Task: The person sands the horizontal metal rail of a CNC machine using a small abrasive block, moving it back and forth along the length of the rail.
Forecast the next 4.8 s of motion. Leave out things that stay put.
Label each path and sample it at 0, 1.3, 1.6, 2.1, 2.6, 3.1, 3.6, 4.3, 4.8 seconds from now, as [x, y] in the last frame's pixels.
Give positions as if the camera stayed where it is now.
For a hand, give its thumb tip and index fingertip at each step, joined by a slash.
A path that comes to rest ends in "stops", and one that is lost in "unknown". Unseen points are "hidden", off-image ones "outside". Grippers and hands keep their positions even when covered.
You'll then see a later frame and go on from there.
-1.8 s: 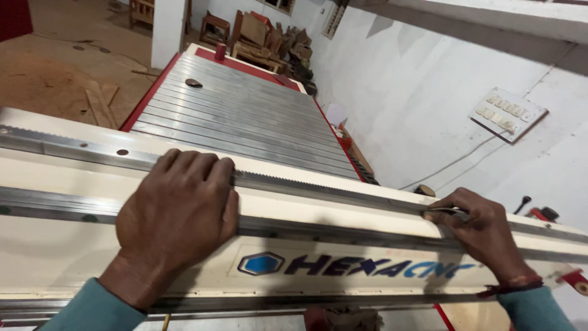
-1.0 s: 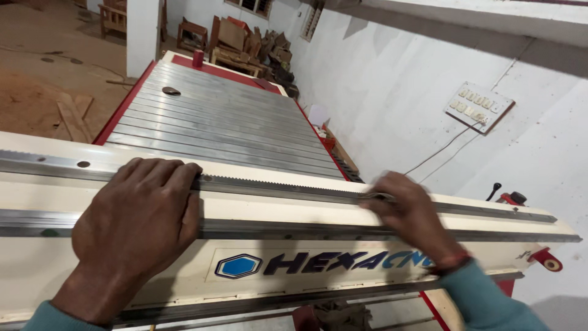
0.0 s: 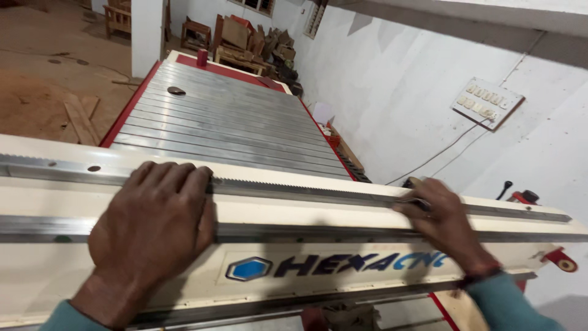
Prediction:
small dark abrasive block: [413, 201] [315, 183] [257, 188] [383, 201] [335, 185] [370, 211] [281, 196] hidden hidden
left hand: [208, 201]/[201, 180] [197, 193]/[192, 185] [195, 200]/[197, 187] [207, 202]/[198, 192] [207, 206]/[200, 198] [166, 209]/[156, 177] [139, 204]/[135, 185] [138, 205]/[128, 194] [136, 202]/[131, 190]
right hand: [396, 210]/[402, 202] [291, 198]/[308, 184] [237, 203]/[257, 181] [363, 213]/[379, 202] [317, 189]/[317, 178] [371, 219]/[369, 204] [283, 217]/[277, 191] [278, 199]/[275, 191] [216, 229]/[207, 208]

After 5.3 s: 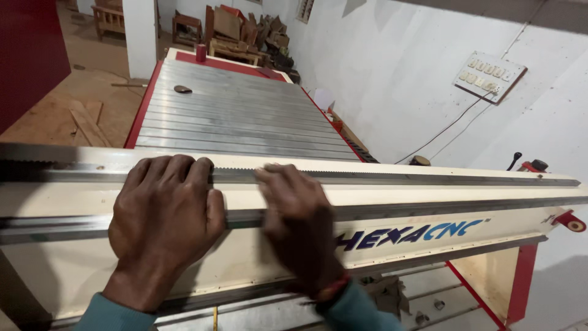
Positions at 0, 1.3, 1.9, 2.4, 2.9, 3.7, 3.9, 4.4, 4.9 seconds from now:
small dark abrasive block: hidden [277, 178] hidden hidden hidden [397, 185] [402, 187] [412, 191] [423, 195]
left hand: [208, 189]/[202, 179] [200, 191]/[196, 170] [199, 182]/[194, 166] [205, 188]/[203, 174] [206, 189]/[204, 172] [202, 188]/[199, 174] [198, 188]/[198, 173] [201, 189]/[194, 179] [195, 196]/[194, 172]
right hand: [276, 200]/[268, 188] [292, 203]/[285, 191] [343, 189]/[342, 189] [341, 210]/[346, 212] [301, 210]/[302, 196] [400, 188]/[390, 183] [267, 192]/[261, 176] [355, 190]/[345, 174] [430, 188]/[420, 188]

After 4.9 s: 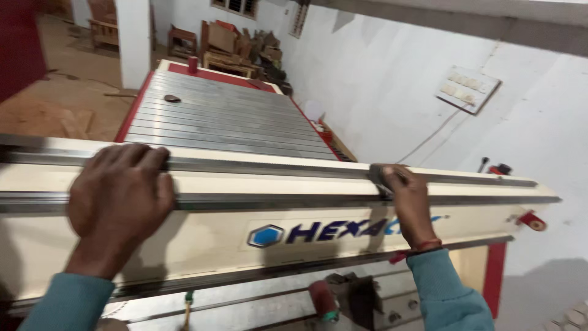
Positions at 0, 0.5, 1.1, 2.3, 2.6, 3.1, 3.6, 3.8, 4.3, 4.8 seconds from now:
small dark abrasive block: [379, 176] [410, 173] [398, 151] [395, 151] [401, 152] [395, 151] [390, 156] [368, 160] [338, 161] [282, 166]
left hand: [161, 173]/[162, 153] [293, 186]/[274, 155] [268, 188]/[251, 158] [322, 184]/[301, 155] [289, 185]/[273, 157] [270, 180]/[242, 156] [210, 172]/[197, 146] [197, 168]/[188, 145] [197, 164]/[189, 141] [203, 171]/[191, 142]
right hand: [384, 168]/[377, 170] [414, 171]/[412, 167] [394, 149]/[393, 145] [394, 146]/[393, 142] [399, 148]/[397, 145] [390, 151]/[397, 138] [385, 158]/[384, 149] [369, 164]/[361, 152] [342, 170]/[336, 156] [265, 182]/[242, 158]

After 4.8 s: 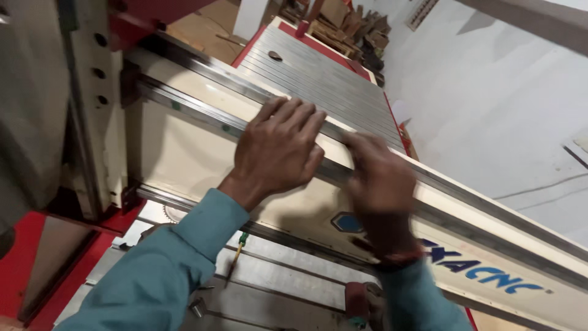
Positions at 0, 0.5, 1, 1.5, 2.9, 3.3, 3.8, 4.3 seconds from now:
small dark abrasive block: [385, 170] [321, 149] hidden hidden hidden hidden [419, 184] [464, 202]
left hand: [316, 145]/[316, 113] [309, 146]/[308, 113] [313, 147]/[313, 112] [308, 143]/[313, 114] [295, 139]/[301, 121] [305, 143]/[311, 118] [302, 141]/[302, 113] [299, 142]/[303, 114]
right hand: [363, 179]/[352, 146] [338, 158]/[333, 135] [335, 162]/[330, 133] [324, 168]/[330, 142] [467, 214]/[453, 194] [307, 163]/[312, 138] [420, 187]/[420, 173] [466, 201]/[462, 189]

